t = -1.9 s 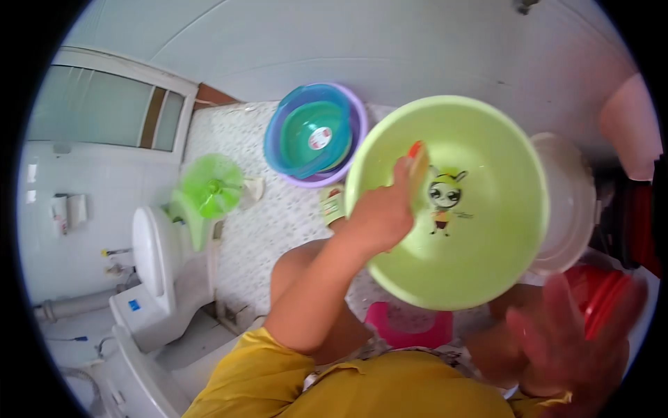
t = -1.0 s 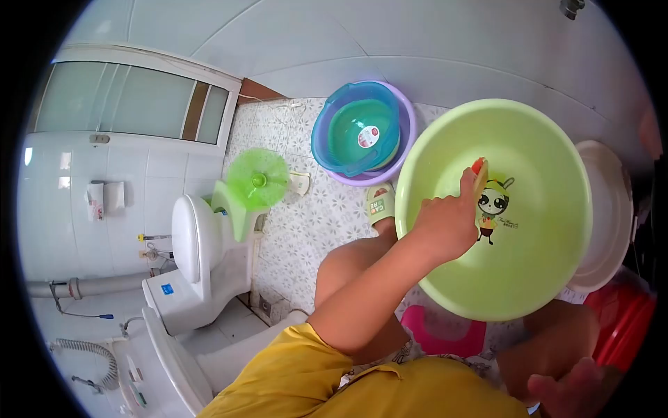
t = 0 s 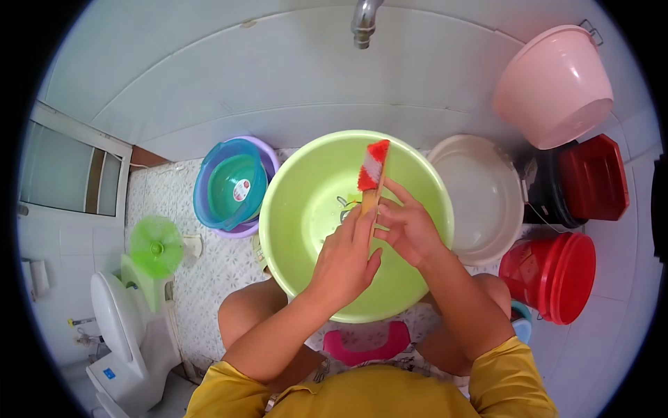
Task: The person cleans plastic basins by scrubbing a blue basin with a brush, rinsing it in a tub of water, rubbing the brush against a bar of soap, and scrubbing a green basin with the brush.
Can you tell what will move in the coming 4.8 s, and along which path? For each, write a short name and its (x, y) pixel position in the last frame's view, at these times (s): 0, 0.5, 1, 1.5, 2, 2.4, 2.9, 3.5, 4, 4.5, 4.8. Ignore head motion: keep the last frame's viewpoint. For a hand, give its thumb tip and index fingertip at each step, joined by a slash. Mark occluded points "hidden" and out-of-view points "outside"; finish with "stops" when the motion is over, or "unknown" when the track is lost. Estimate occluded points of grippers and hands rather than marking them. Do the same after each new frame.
wooden scrub brush with red bristles: (372, 190) (370, 182) (372, 198) (369, 199) (351, 196) (343, 222) hidden hidden hidden hidden hidden
left hand: (371, 250)/(371, 215) (374, 259)/(378, 212) (363, 243)/(346, 205) (366, 242)/(352, 204) (333, 237)/(334, 220) (320, 249)/(317, 215) unknown
right hand: (382, 206)/(380, 180) (382, 208)/(378, 170) (384, 203)/(377, 182) (372, 219)/(372, 180) (370, 256)/(360, 193) (335, 276)/(338, 198) unknown

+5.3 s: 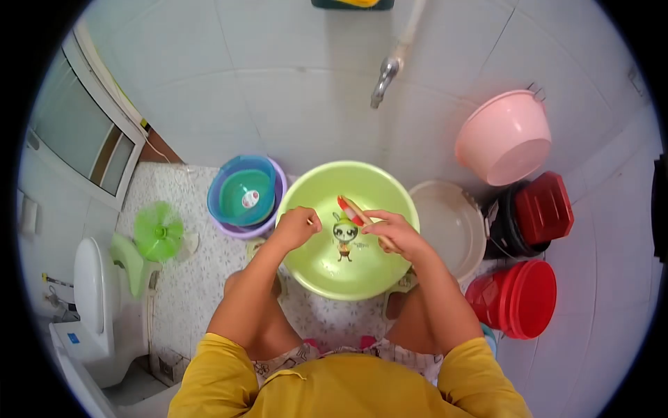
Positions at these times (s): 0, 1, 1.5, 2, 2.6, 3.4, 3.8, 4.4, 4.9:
wooden scrub brush with red bristles: (366, 222) (334, 220) (356, 222) (333, 213) (354, 222) (334, 221) (354, 240) (363, 234) (340, 215)
left hand: (316, 229)/(316, 228) (331, 244)/(322, 222) (350, 248)/(355, 224) (331, 236)/(333, 213) (354, 244)/(359, 221) (337, 241)/(334, 215) (350, 261)/(361, 238) (359, 251)/(366, 233) (340, 234)/(341, 215)
right hand: (372, 227)/(363, 215) (347, 274)/(353, 268) (334, 289)/(340, 279) (328, 304)/(320, 274) (327, 310)/(316, 293) (309, 297)/(305, 290) (309, 299)/(303, 294) (313, 301)/(303, 290) (317, 299)/(309, 286)

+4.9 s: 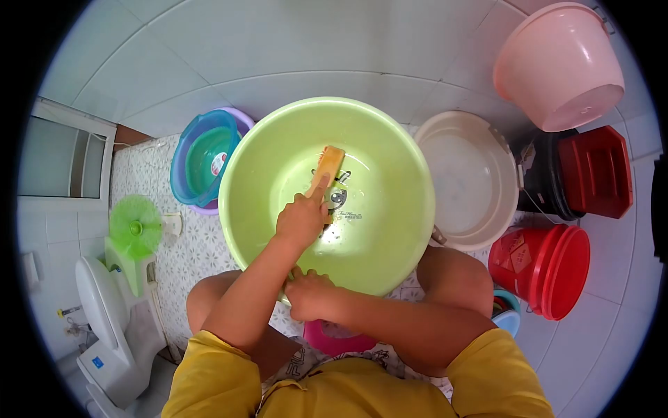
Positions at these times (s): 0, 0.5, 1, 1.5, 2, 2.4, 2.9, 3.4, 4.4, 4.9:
wooden scrub brush with red bristles: (323, 178) (311, 177) (351, 208) (341, 191) (326, 180) (331, 177) (335, 186) (351, 197) (309, 184) (347, 214)
left hand: (325, 207)/(325, 177) (313, 205)/(312, 174) (338, 233)/(355, 207) (333, 218)/(338, 189) (323, 212)/(324, 179) (333, 212)/(334, 176) (341, 216)/(338, 183) (354, 225)/(354, 191) (313, 208)/(308, 177) (346, 236)/(349, 207)
right hand: (301, 306)/(291, 285) (296, 323)/(291, 265) (312, 282)/(320, 271) (362, 193)/(364, 178) (376, 165)/(369, 139) (383, 169)/(376, 140) (384, 171)/(378, 146) (377, 176)/(379, 157) (380, 180)/(383, 145) (375, 181)/(381, 158)

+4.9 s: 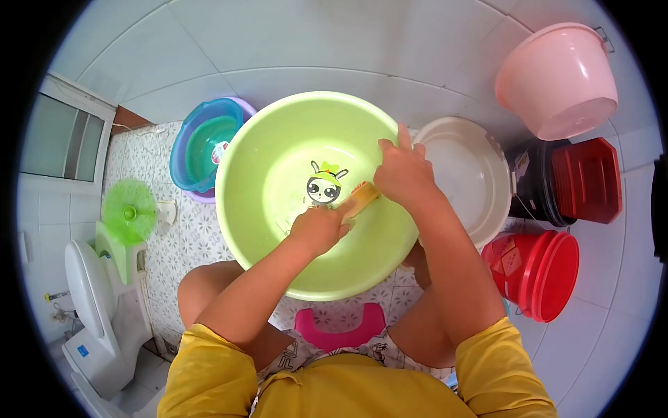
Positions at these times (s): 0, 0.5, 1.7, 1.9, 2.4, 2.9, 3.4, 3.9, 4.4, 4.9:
wooden scrub brush with red bristles: (351, 206) (353, 216) (352, 219) (329, 189) (349, 211) (356, 210) (325, 181) hidden hidden hidden
large green basin with cartoon print: (320, 195) (322, 194) (322, 195) (322, 196) (320, 195) (320, 194) (316, 196) (316, 210) stops
left hand: (349, 227)/(352, 199) (346, 234)/(351, 212) (347, 240)/(354, 214) (330, 209)/(330, 179) (346, 240)/(346, 202) (350, 236)/(354, 203) (328, 198)/(320, 175) unknown
right hand: (382, 174)/(387, 153) (384, 174)/(386, 156) (381, 176)/(384, 157) (381, 175)/(385, 154) (381, 173)/(386, 153) (381, 171)/(386, 153) (378, 170)/(384, 144) (371, 129)/(379, 73) (351, 143)/(351, 93) (363, 144)/(365, 97)

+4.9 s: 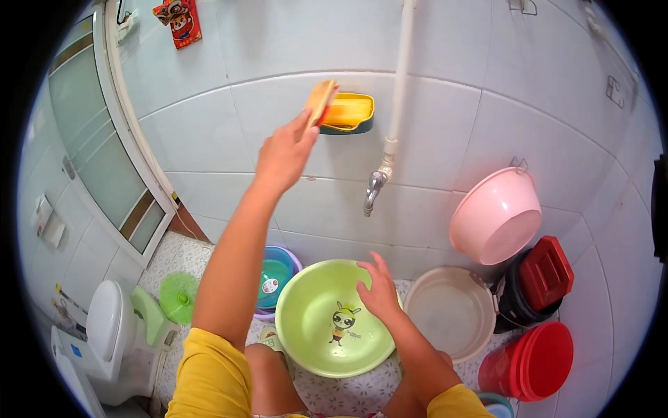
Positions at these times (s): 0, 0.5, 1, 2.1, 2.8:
wooden scrub brush with red bristles: (314, 113) (316, 164) (333, 299) (352, 319) (341, 304)
left hand: (318, 130)/(310, 112) (301, 164)/(327, 167) (318, 320)/(326, 296) (347, 331)/(352, 316) (342, 321)/(337, 302)
right hand: (360, 284)/(361, 265) (365, 286)/(367, 269) (386, 279)/(386, 270) (379, 296)/(383, 283) (375, 297)/(380, 285)

